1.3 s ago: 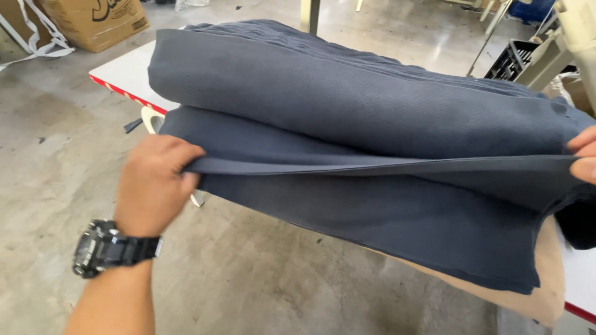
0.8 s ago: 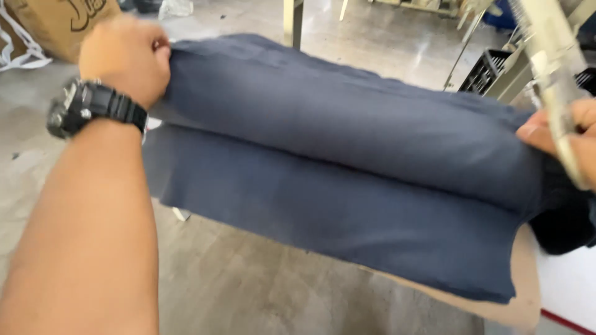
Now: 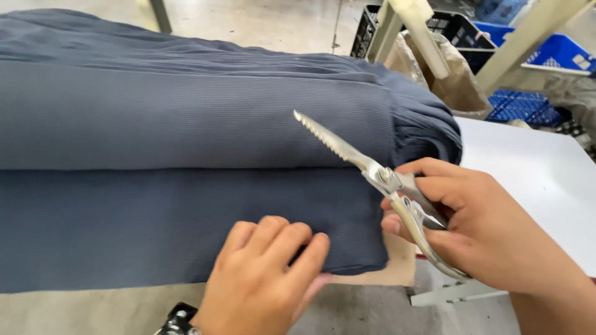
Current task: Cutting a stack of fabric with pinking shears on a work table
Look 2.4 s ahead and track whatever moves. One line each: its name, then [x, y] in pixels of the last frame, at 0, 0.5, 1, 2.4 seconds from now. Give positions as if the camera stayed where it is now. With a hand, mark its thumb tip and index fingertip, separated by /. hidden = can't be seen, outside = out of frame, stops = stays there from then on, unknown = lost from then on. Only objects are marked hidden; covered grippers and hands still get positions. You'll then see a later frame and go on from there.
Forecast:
silver pinking shears: [382, 177] [418, 199] [468, 289] [436, 267]
left hand: [327, 268]/[317, 244] [326, 249]/[324, 240] [324, 252]/[324, 242] [326, 257]/[326, 244]
right hand: [387, 227]/[386, 221] [404, 252]/[396, 233] outside/[535, 297] outside/[495, 272]

